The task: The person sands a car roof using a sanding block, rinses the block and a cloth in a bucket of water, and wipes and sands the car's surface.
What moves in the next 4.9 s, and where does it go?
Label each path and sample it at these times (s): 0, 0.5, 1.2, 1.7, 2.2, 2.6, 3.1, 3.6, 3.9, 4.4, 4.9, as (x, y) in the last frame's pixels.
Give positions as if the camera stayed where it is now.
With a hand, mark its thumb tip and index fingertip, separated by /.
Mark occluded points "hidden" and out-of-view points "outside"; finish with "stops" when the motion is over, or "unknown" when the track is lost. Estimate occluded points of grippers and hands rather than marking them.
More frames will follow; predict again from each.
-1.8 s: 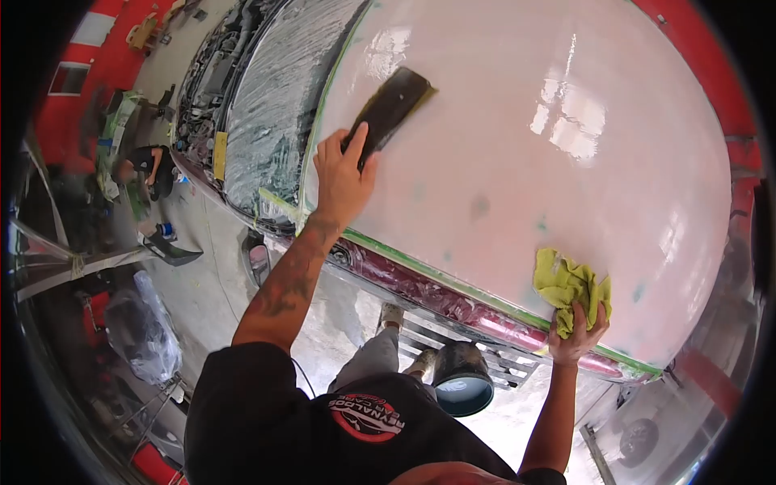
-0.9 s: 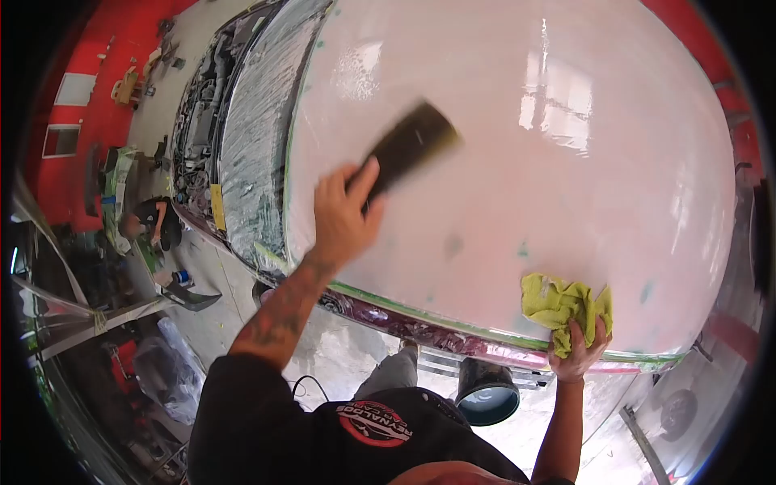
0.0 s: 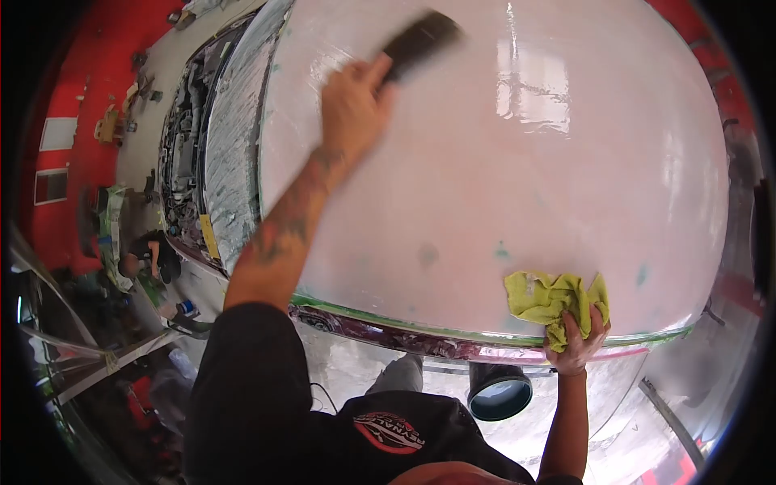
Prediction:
black sanding block: (412, 48) (447, 39) (422, 13) outside outside (335, 9) (316, 13) (300, 18) (322, 97) (337, 215) (318, 194)
left hand: (389, 97)/(385, 67) (412, 73)/(412, 44) (396, 35)/(398, 12) (381, 35)/(374, 13) (362, 17)/(349, 6) (343, 16)/(329, 3) (331, 18)/(320, 5) (305, 35)/(288, 23) (308, 125)/(296, 96) (321, 247)/(305, 217) (310, 233)/(289, 207)

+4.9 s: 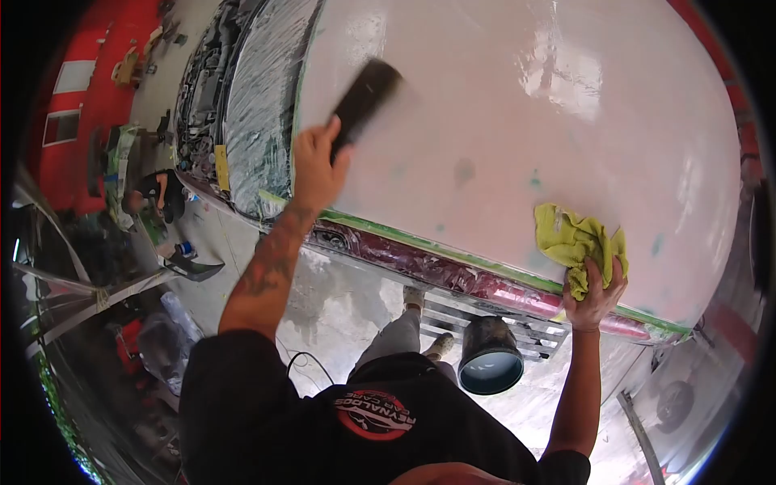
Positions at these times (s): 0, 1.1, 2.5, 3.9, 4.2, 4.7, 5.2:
black sanding block: (361, 104) (406, 87) (585, 14) (693, 226) outside (673, 243) (645, 229)
yellow-green cloth: (580, 245) (580, 243) (581, 249) (595, 271) (581, 249) (594, 260) (584, 257)
left hand: (345, 142)/(330, 112) (411, 138)/(391, 108) (570, 44)/(571, 22) (687, 221)/(694, 212) (583, 13)/outside (657, 237)/(676, 230) (625, 211)/(647, 197)

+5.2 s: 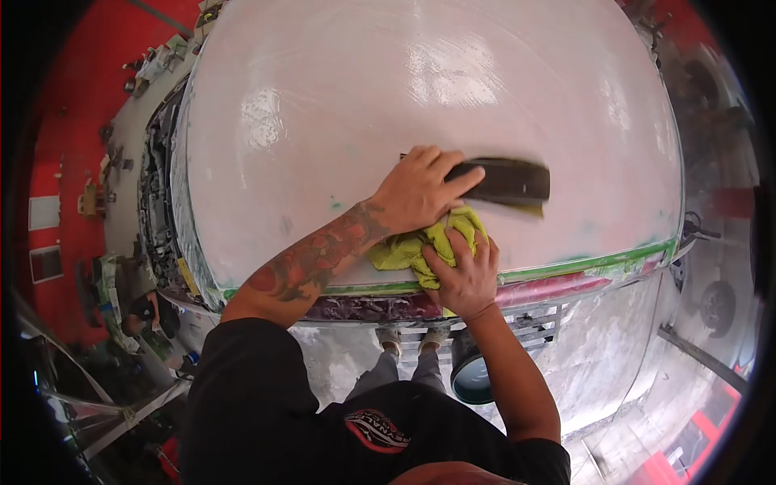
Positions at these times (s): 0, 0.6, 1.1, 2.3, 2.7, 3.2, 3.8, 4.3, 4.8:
black sanding block: (483, 179) (397, 156) (355, 155) (424, 2) (441, 43) (467, 74) (418, 5) (398, 33) (356, 96)
left hand: (445, 177)/(461, 147) (357, 158)/(373, 128) (318, 162)/(326, 131) (408, 26)/(414, 4) (400, 49)/(415, 29) (419, 72)/(444, 52) (383, 21)/(393, 2) (357, 47)/(371, 24) (314, 103)/(329, 76)

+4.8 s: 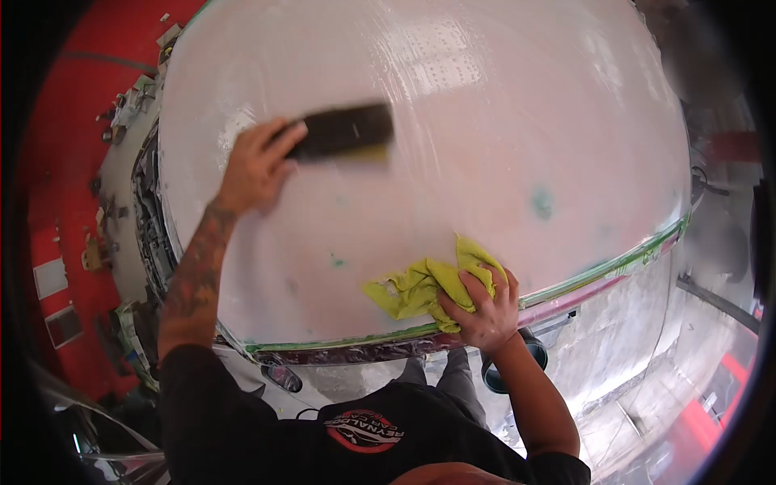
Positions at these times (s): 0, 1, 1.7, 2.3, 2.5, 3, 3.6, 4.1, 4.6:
black sanding block: (332, 133) (291, 211) (270, 250) (188, 185) (171, 161) (301, 309) (279, 443) (357, 457) outside
yellow-green cloth: (436, 286) (433, 286) (435, 284) (436, 284) (434, 285) (431, 283) (383, 328) (383, 461) outside
left hand: (286, 151)/(295, 118) (270, 247)/(259, 218) (254, 280)/(240, 258) (197, 215)/(181, 201) (186, 181)/(174, 175) (310, 352)/(287, 327) (286, 455)/(281, 439) (356, 472)/(334, 467) outside/(360, 470)
right hand: (451, 314)/(442, 298) (442, 313)/(443, 293) (444, 312)/(444, 288) (443, 310)/(444, 289) (442, 312)/(445, 289) (447, 309)/(444, 289) (372, 352)/(382, 326) (360, 470)/(361, 435) outside/(385, 483)

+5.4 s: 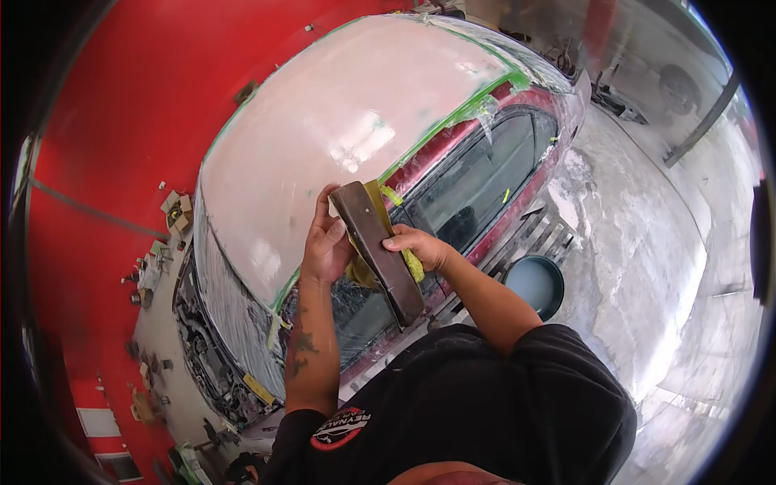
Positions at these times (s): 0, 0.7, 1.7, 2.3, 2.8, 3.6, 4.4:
black sanding block: (377, 252) (388, 258) (357, 274) (355, 283) (367, 281) hidden outside
yellow-green cloth: (395, 267) (387, 271) (391, 275) (389, 283) (372, 290) (411, 300) (461, 340)
left hand: (342, 220)/(337, 180) (351, 232)/(341, 205) (318, 242)/(304, 228) (329, 247)/(314, 231) (314, 281)/(314, 263) (415, 281)/(431, 268) (464, 348)/(464, 341)
right hand: (384, 242)/(366, 250) (388, 246)/(378, 253) (362, 264)/(365, 254) (358, 283)/(362, 265) (366, 296)/(369, 275) (602, 330)/(605, 315) outside

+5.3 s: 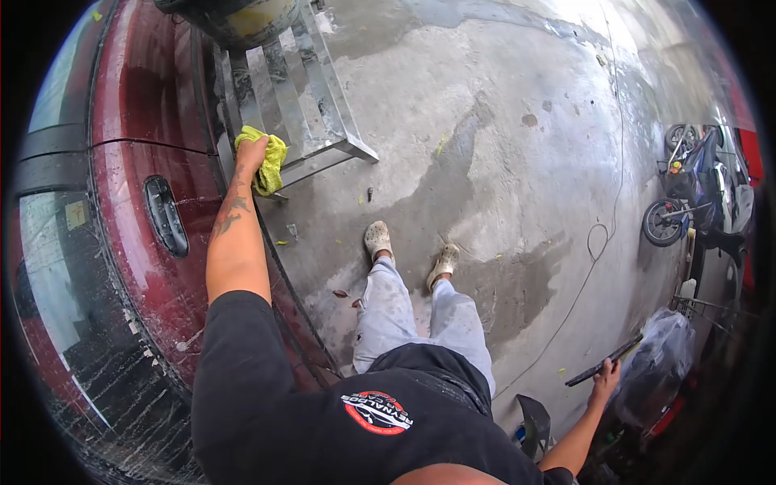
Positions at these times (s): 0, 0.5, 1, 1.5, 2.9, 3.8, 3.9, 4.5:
black sanding block: (604, 361) (600, 364) hidden hidden hidden (625, 242) (632, 202) hidden
yellow-green cloth: (263, 159) (287, 173) (304, 205) (324, 239) (345, 344) (256, 191) (261, 179) hidden
slatted metal step platform: (276, 61) (226, 119) (240, 206) (265, 288) (337, 338) (349, 228) stops
dark water bucket: (242, 16) (253, 22) (249, 30) (243, 43) (269, 173) (251, 173) stops
left hand: (266, 136)/(259, 143) (286, 156)/(277, 159) unknown

